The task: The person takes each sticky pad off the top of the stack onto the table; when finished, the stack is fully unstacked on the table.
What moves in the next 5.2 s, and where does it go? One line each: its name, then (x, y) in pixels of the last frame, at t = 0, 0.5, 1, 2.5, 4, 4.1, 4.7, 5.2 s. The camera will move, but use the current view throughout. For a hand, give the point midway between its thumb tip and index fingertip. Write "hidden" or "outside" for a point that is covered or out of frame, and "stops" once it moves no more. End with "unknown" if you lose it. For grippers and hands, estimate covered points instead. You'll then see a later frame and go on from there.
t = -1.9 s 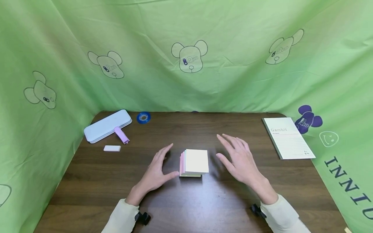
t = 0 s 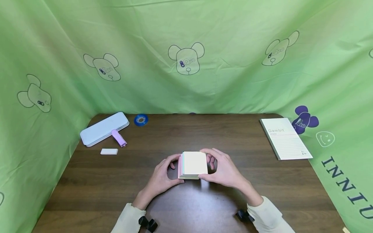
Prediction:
cream sticky pad: (196, 162) (204, 150) (211, 136) (210, 125) stops
right hand: (202, 166) (210, 153) (218, 138) (217, 128) (210, 143) (209, 146) (202, 163) (199, 167)

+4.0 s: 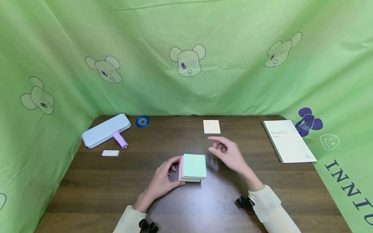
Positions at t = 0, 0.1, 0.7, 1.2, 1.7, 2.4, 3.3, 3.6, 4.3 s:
mint green sticky pad: (195, 165) (195, 165) (195, 165) (194, 165) (202, 158) (226, 140) (230, 134) (229, 130) (228, 127)
right hand: (212, 145) (210, 149) (203, 165) (200, 169) (207, 161) (232, 143) (236, 138) (235, 134) (235, 130)

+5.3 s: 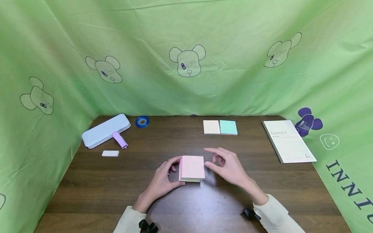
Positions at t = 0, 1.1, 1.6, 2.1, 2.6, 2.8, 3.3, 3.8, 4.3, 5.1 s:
pink sticky pad: (193, 167) (196, 165) (219, 149) (242, 141) (248, 140) (248, 136) (245, 128) stops
right hand: (208, 158) (202, 168) (225, 153) (248, 143) (255, 141) (255, 141) (253, 132) (255, 130) (244, 134) (210, 156)

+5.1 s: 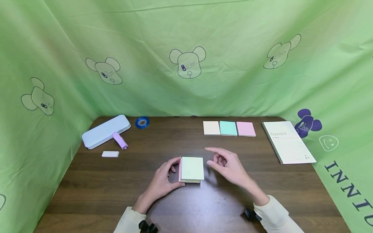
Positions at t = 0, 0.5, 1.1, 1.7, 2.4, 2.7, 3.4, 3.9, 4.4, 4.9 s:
pale green sticky pad: (193, 168) (193, 168) (192, 168) (208, 145) (212, 146) stops
mint green sticky pad: hidden hidden hidden (192, 168) (192, 168) (192, 168) (192, 168) (192, 168) (192, 168) (211, 154)
right hand: (210, 157) (201, 167) (199, 172) (214, 148) (220, 147) (221, 147) (217, 147) (202, 161) (197, 171) (217, 157)

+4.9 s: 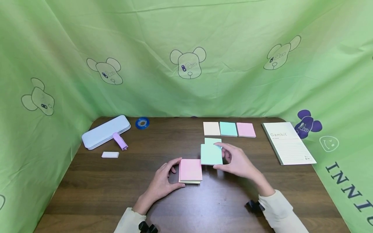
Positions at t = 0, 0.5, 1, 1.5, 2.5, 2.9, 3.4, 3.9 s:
mint green sticky pad: (212, 154) (231, 149) (234, 148) stops
pink sticky pad: (191, 170) (191, 170) (191, 170) (191, 170) (191, 170) (191, 170) (191, 169) (211, 161)
right hand: (217, 157) (236, 151) (240, 149) (240, 147) (208, 162) (198, 172) (197, 173) (217, 164)

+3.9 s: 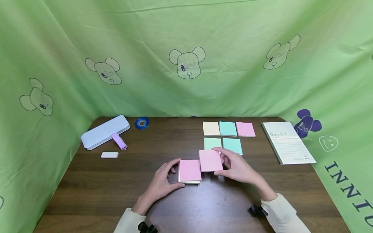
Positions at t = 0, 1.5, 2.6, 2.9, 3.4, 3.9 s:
pink sticky pad: (211, 161) (254, 148) stops
right hand: (216, 163) (261, 149) (241, 147) (219, 157) (197, 173) (197, 175)

